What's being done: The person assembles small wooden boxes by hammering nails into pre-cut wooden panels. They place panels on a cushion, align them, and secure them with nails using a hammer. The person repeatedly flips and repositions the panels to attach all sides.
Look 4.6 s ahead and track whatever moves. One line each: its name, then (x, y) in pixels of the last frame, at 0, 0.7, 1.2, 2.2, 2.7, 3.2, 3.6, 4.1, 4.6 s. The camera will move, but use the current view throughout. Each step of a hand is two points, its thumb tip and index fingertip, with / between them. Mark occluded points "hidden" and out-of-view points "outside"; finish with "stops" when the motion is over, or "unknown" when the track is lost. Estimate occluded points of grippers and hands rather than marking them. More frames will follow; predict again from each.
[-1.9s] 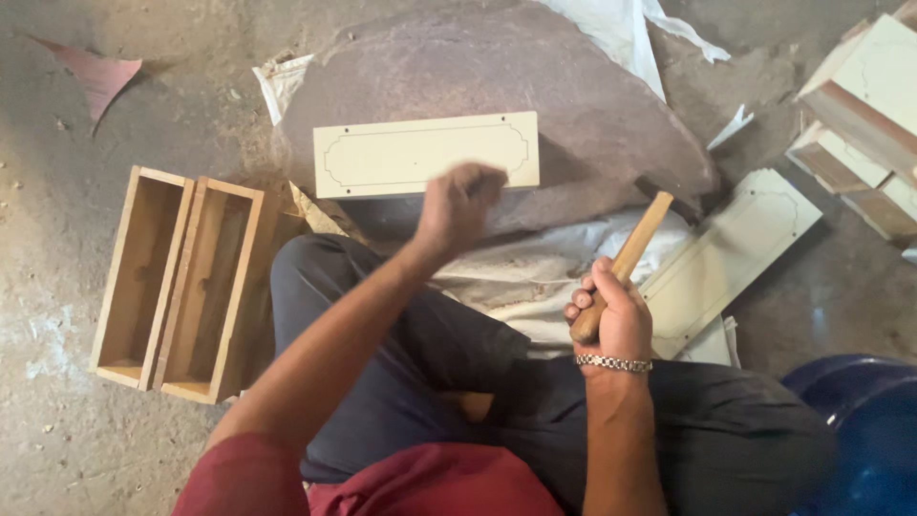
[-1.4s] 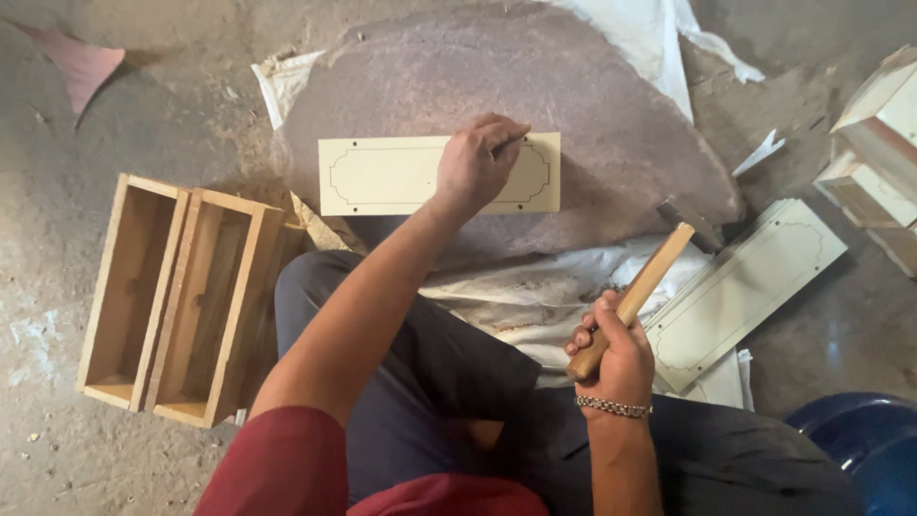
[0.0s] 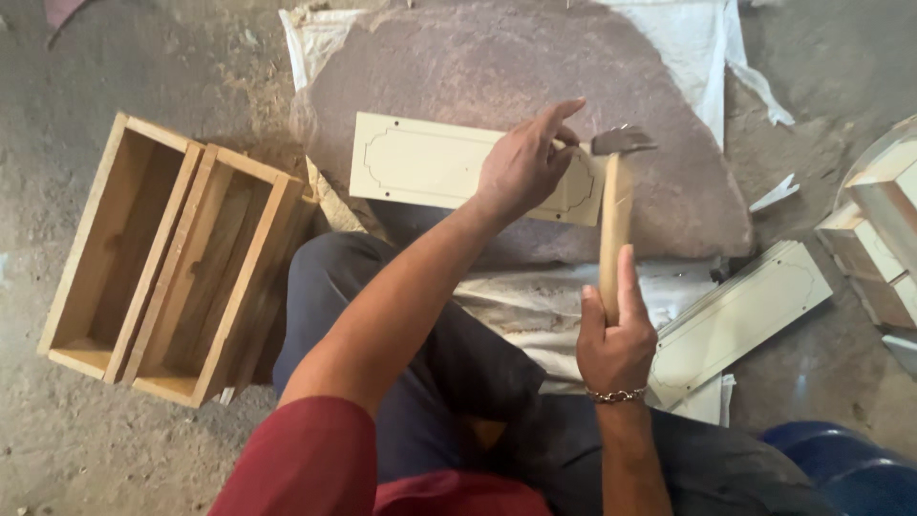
wooden-handled hammer: (616, 218) (608, 221) (833, 418) (702, 323) (865, 371) (753, 334) (671, 317) (623, 288) (448, 219)
small nail: hidden hidden hidden hidden hidden hidden (378, 127) (409, 130) (406, 135)
left hand: (571, 150)/(576, 101) (571, 157)/(569, 95) (555, 155)/(559, 95) (573, 172)/(571, 122) (645, 317)/(654, 309) (603, 299)/(606, 285) (390, 125)/(391, 117) (391, 131)/(397, 126) (389, 138)/(395, 132)
right hand: (590, 291)/(629, 251) (586, 291)/(625, 249) (645, 315)/(703, 268) (665, 360)/(711, 321) (826, 404)/(883, 371) (730, 360)/(745, 324) (650, 341)/(667, 308) (576, 347)/(645, 299) (443, 298)/(470, 242)

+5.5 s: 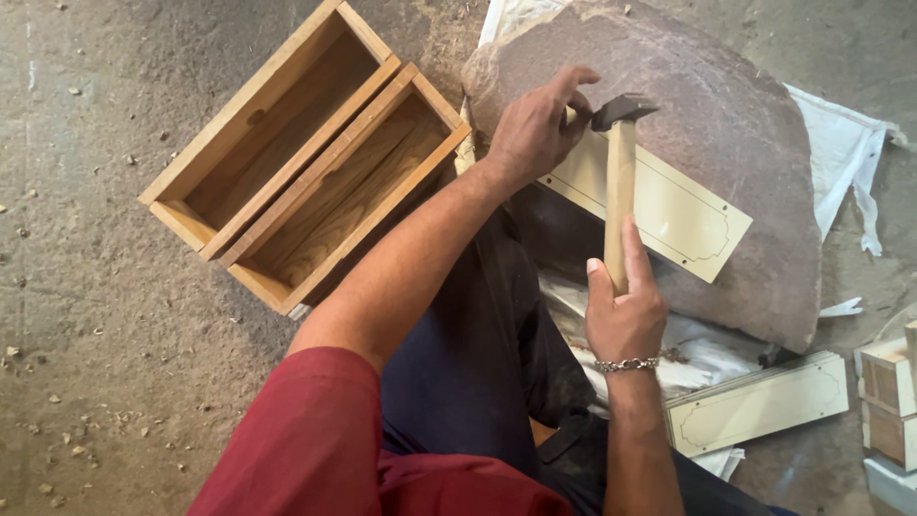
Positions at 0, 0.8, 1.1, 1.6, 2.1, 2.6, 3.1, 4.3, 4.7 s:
wooden-handled hammer: (620, 193) (635, 186) (624, 190) (637, 199) (844, 430) (644, 192) (699, 338) (745, 386) (808, 352)
wooden box with cream panels: (645, 201) (645, 201) (645, 201) (645, 201) (645, 201) (645, 201) (639, 190) (674, 220) (680, 218)
left hand: (583, 115)/(593, 74) (586, 117)/(584, 63) (587, 119)/(585, 61) (567, 96)/(585, 72) (560, 91)/(565, 68) (549, 87)/(559, 72) (576, 184)/(630, 95) (636, 241)/(709, 188) (651, 245)/(695, 187)
right hand: (593, 264)/(632, 216) (600, 262)/(644, 217) (594, 259)/(634, 215) (598, 274)/(643, 232) (673, 276)/(744, 227) (585, 251)/(637, 216) (648, 381)/(706, 353) (688, 407)/(740, 395) (722, 401)/(785, 384)

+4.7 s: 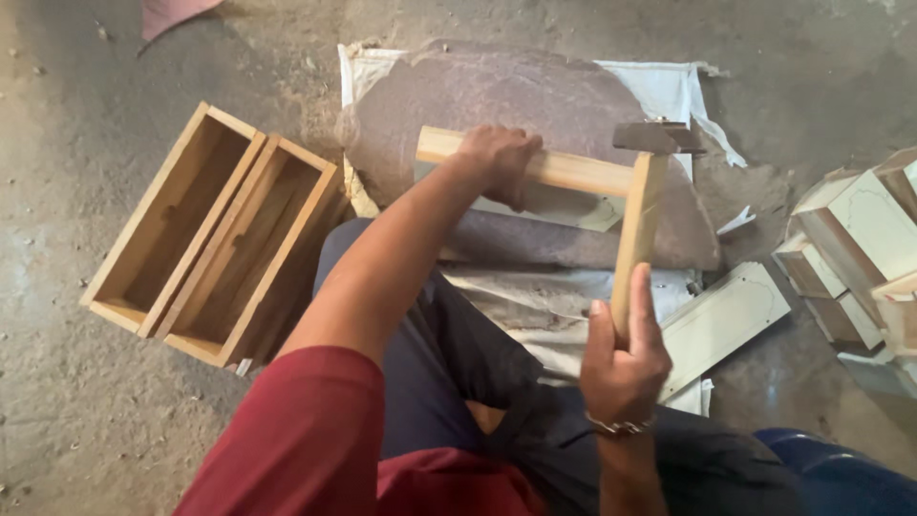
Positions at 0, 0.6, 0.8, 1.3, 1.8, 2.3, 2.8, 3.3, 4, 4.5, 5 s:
wooden-handled hammer: (635, 232) (599, 258) (635, 305) (719, 320) (703, 323) (686, 316) (678, 317) (656, 308) (638, 261) (612, 242) (598, 239)
wooden box with cream panels: (527, 179) (526, 173) (513, 149) (487, 191) stops
small nail: hidden hidden hidden hidden hidden hidden (606, 310) (565, 166) (568, 176) stops
left hand: (517, 210)/(533, 151) (517, 203)/(526, 143) (512, 196)/(534, 113) (514, 267)/(530, 181) (602, 309)/(594, 304) (585, 299)/(590, 286) (612, 316)/(609, 309) (571, 169)/(581, 160) (573, 177)/(574, 172) (566, 172)/(576, 164) (566, 178)/(570, 143)
right hand: (593, 306)/(634, 268) (572, 318)/(613, 279) (603, 345)/(645, 316) (701, 341)/(732, 319) (689, 339)/(715, 317) (671, 330)/(692, 305) (665, 336)/(684, 308) (643, 330)/(667, 304) (607, 310)/(649, 277) (586, 295)/(619, 260) (578, 290)/(606, 254)

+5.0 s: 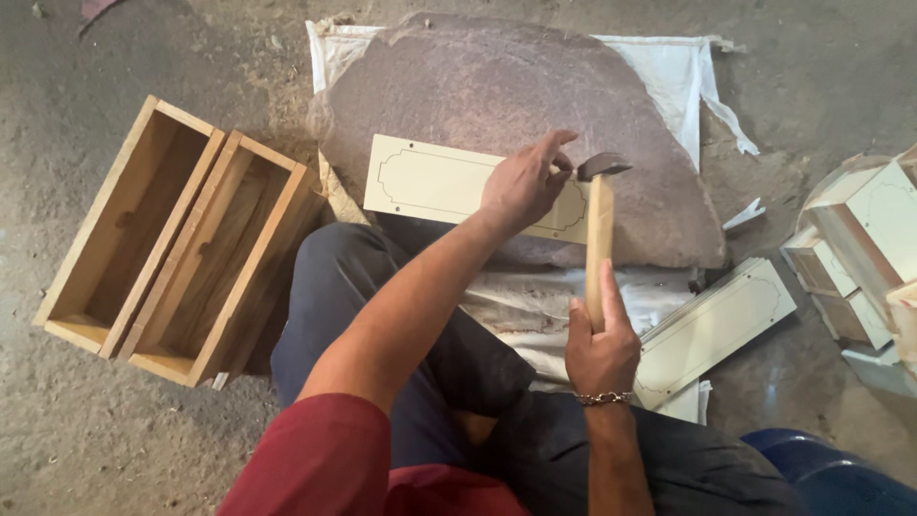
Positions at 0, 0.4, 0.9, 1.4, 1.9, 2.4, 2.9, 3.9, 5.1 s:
wooden-handled hammer: (599, 247) (605, 248) (790, 435) (593, 251) (755, 339) (775, 336) (735, 324) (452, 208) (425, 189)
left hand: (567, 175)/(571, 135) (566, 179)/(568, 128) (548, 173)/(556, 126) (545, 175)/(547, 129) (595, 203)/(593, 180) (620, 309)/(629, 308) (490, 200)/(498, 189) (393, 143)/(401, 136) (384, 141)/(366, 82)
right hand: (575, 302)/(607, 263) (575, 304)/(609, 267) (593, 301)/(649, 259) (565, 303)/(600, 266) (712, 361)/(770, 335) (743, 367)/(790, 340) (694, 355)/(753, 319) (442, 276)/(473, 222) (424, 257)/(449, 202)

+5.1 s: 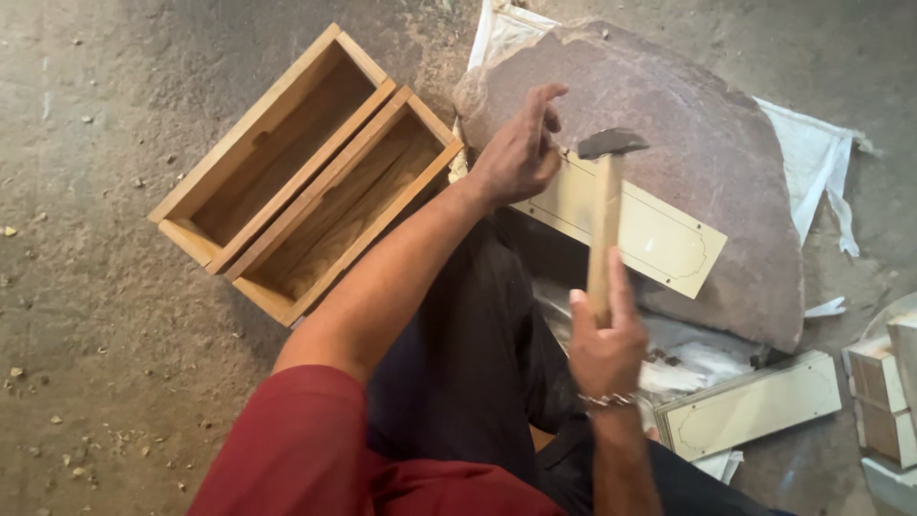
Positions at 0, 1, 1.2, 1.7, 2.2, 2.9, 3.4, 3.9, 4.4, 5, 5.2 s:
wooden-handled hammer: (605, 225) (607, 226) (655, 278) (885, 395) outside (862, 381) (719, 343) (727, 358) (712, 352) outside (911, 406)
wooden box with cream panels: (616, 222) (616, 222) (616, 222) (650, 198) outside hidden hidden hidden hidden hidden hidden
open wooden box frame: (345, 206) (345, 206) (345, 206) (345, 206) (345, 206) (345, 206) (402, 166) (686, 192) (638, 193) (647, 203) (643, 203)
left hand: (546, 150)/(560, 89) (535, 124)/(541, 102) (562, 153)/(565, 98) (629, 243)/(681, 169) outside (528, 184)/(539, 160) (423, 238)/(405, 231) (640, 222)/(647, 216) (644, 175)/(648, 160) (621, 208)/(663, 171) (621, 205)/(662, 169)
right hand: (580, 289)/(625, 245) (574, 295)/(615, 255) (611, 336)/(666, 302) (824, 417)/(879, 400) (879, 464)/(906, 453) (782, 400)/(804, 381) (691, 367)/(728, 341) (708, 374)/(732, 349) (700, 367)/(719, 340) (801, 416)/(880, 411) (791, 394)/(868, 403)

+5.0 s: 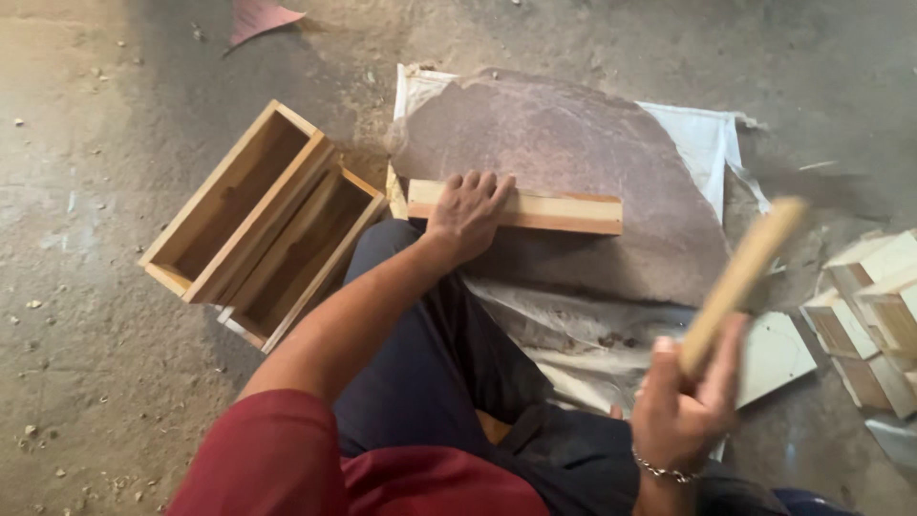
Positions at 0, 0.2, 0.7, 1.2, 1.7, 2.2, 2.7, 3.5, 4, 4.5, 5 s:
wooden-handled hammer: (738, 280) (726, 303) (619, 304) (490, 242) (594, 280) (643, 323) (644, 331) (634, 326) (610, 300) (578, 284) (578, 284)
open wooden box frame: (516, 212) (513, 213) (509, 216) (589, 227) (576, 226) (527, 212) stops
cream decorative panel: hidden hidden hidden hidden hidden (758, 383) (760, 386) (784, 409) (528, 186) (509, 187) (491, 182)
left hand: (488, 217)/(507, 180) (487, 215)/(506, 178) (430, 227)/(444, 171) (498, 238)/(494, 202) (487, 236)/(479, 218) (613, 297)/(622, 280) (701, 417)/(696, 367) (745, 436)/(708, 366) (500, 224)/(530, 158) (456, 182)/(430, 162) (415, 215)/(430, 124)
right hand: (663, 356)/(728, 334) (640, 333)/(694, 319) (591, 353)/(638, 324) (528, 329)/(558, 297) (576, 326)/(629, 300) (579, 314)/(620, 307) (570, 327)/(606, 320) (581, 334)/(614, 334) (597, 304)/(651, 305) (564, 232)/(609, 220) (564, 257)/(576, 174)

